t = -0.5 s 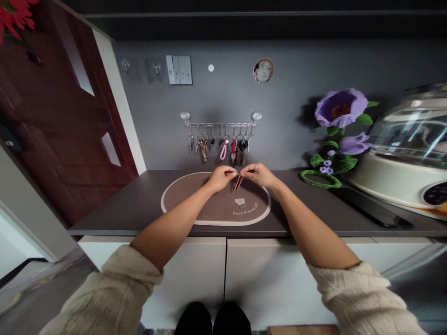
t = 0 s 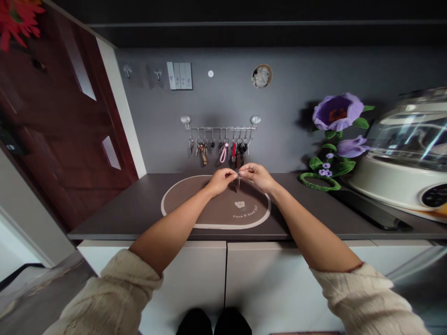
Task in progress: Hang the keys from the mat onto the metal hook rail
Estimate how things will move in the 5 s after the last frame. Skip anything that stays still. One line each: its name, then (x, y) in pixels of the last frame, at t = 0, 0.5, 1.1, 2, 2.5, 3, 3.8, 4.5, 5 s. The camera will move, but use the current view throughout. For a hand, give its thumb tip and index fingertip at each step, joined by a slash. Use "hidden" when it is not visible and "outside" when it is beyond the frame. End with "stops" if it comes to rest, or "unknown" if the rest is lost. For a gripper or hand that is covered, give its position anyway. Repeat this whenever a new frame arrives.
key ring with thin reddish tag: (237, 182) (235, 175) (239, 173) (256, 145) (254, 148) (254, 149) (249, 147) (249, 147) hidden
left hand: (238, 175)/(238, 177) (235, 169)/(234, 171) (237, 170)/(237, 170) (232, 172)/(232, 174) (231, 171)/(232, 173) (230, 171)/(231, 172) (213, 180)/(197, 149) (197, 174)/(180, 152) (210, 146)/(198, 142)
right hand: (240, 173)/(241, 171) (239, 173)/(239, 172) (242, 168)/(244, 170) (257, 140)/(256, 139) (254, 143)/(255, 143) (255, 146)/(255, 146) (237, 167)/(248, 146) (241, 172)/(248, 152) (234, 147)/(258, 140)

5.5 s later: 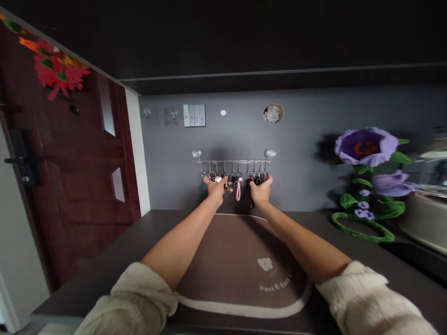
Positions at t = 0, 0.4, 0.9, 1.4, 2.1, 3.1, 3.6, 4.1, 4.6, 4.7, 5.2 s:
keys with brown charm: (227, 186) (222, 174) (227, 167) (226, 175) (209, 232) (187, 244) stops
black-headed key: hidden hidden hidden hidden (213, 225) (211, 236) stops
black fob key: (234, 181) (234, 181) (234, 181) (234, 181) (234, 181) (234, 178) (231, 168) (216, 244) stops
pink loop keychain: (239, 190) (239, 190) (239, 190) (239, 190) (239, 190) (241, 181) (241, 173) (236, 237) stops
bunch of red and black keys: (256, 182) (258, 183) (260, 179) (260, 161) (270, 252) (251, 253) stops
left hand: (227, 176)/(214, 176) (219, 166)/(209, 162) (227, 157)/(216, 151) (229, 164)/(220, 157) (216, 222)/(209, 211) (203, 223)/(193, 230) (203, 222)/(194, 232) (200, 210)/(191, 221) (177, 191)/(177, 213) (176, 191)/(177, 213) (198, 208)/(197, 213)
right hand: (251, 181)/(266, 174) (256, 175)/(263, 173) (257, 172)/(260, 174) (258, 155)/(259, 153) (261, 230)/(265, 227) (235, 182)/(236, 183) (236, 166)/(236, 166) (213, 217)/(228, 223) (224, 191)/(227, 214) (225, 191)/(228, 214) (210, 204)/(211, 209)

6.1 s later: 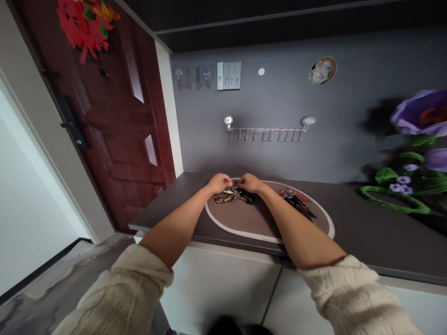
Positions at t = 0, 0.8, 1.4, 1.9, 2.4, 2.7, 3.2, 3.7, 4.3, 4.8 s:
small silver key on ring: hidden (235, 179) (234, 174) (234, 151) (230, 145) stops
left hand: (232, 184)/(232, 185) (235, 177)/(234, 178) (234, 167)/(234, 168) (227, 166)/(229, 170) (225, 167)/(227, 171) (224, 166)/(226, 170) (225, 169)/(226, 170) (231, 184)/(233, 182) (234, 185)/(234, 186) (233, 180)/(233, 180)
right hand: (239, 187)/(238, 188) (239, 176)/(237, 176) (236, 168)/(237, 169) (238, 145)/(237, 147) (234, 140)/(233, 140) (234, 144)/(233, 143) (236, 153)/(236, 152) (238, 186)/(239, 187) (239, 187)/(239, 189) (239, 178)/(237, 180)

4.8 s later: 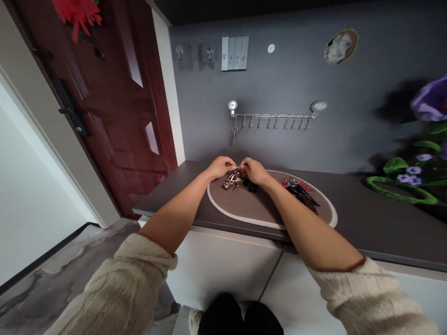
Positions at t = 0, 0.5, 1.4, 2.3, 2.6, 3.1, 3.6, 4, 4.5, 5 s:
keys with brown charm: (230, 181) (234, 175) (238, 166) (244, 139) (243, 139) (243, 144) stops
left hand: (237, 168)/(237, 168) (237, 159)/(236, 161) (237, 149)/(236, 149) (232, 154)/(232, 156) (231, 154)/(232, 155) (229, 154)/(231, 156) (228, 155)/(230, 157) (230, 157)/(233, 159) (239, 174)/(240, 173) (243, 182)/(245, 182)
right hand: (243, 167)/(241, 168) (242, 158)/(242, 160) (241, 151)/(242, 153) (250, 127)/(249, 127) (248, 127)/(248, 126) (248, 132)/(248, 132) (248, 134)/(246, 135) (248, 142)/(249, 143) (248, 174)/(247, 174) (252, 179)/(247, 179)

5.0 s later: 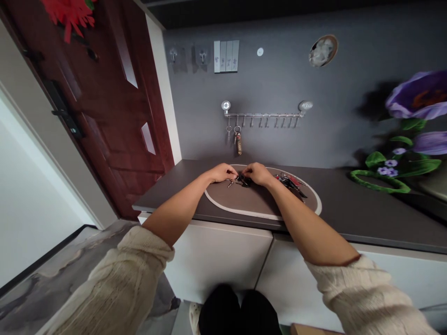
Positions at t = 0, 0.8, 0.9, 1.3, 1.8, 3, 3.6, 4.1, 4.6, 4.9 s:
bunch of silver keys: (233, 181) (228, 174) (229, 175) (233, 169) (237, 170) (248, 139) (242, 131) (242, 134) stops
left hand: (237, 178)/(239, 178) (235, 169)/(233, 168) (234, 167)/(233, 166) (234, 161)/(233, 161) (236, 160)/(235, 160) (237, 163)/(237, 166) (236, 161)/(237, 165) (234, 160)/(235, 163) (231, 159)/(232, 158) (235, 154)/(234, 159)
right hand: (245, 175)/(241, 175) (244, 174)/(241, 175) (243, 173)/(240, 174) (238, 165)/(237, 166) (238, 162)/(238, 164) (253, 133)/(252, 134) (248, 128)/(246, 126) unknown

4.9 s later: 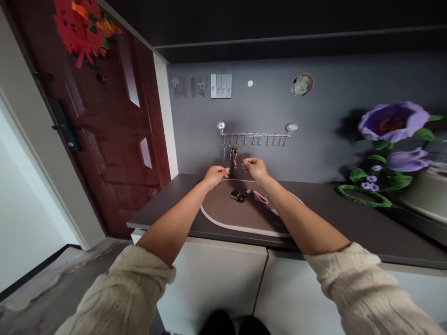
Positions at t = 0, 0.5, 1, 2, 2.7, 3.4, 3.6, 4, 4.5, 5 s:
black-headed key: (235, 194) (235, 194) (235, 194) (238, 187) (241, 185) (241, 180) (244, 176) (248, 161) (246, 149) (245, 151)
left hand: (230, 170)/(229, 175) (236, 188)/(236, 187) (237, 191)/(238, 191) (237, 180)/(236, 180) (239, 181)/(238, 181) (240, 177)/(239, 177) (239, 178)/(238, 179) (238, 178)/(238, 184) stops
right hand: (244, 162)/(243, 162) (244, 187)/(243, 186) (245, 190)/(242, 190) (238, 184)/(238, 185) (241, 178)/(241, 179) (243, 176)/(244, 178) (245, 173)/(246, 176) (249, 157)/(250, 160) (249, 143)/(249, 143) (249, 147)/(248, 147)

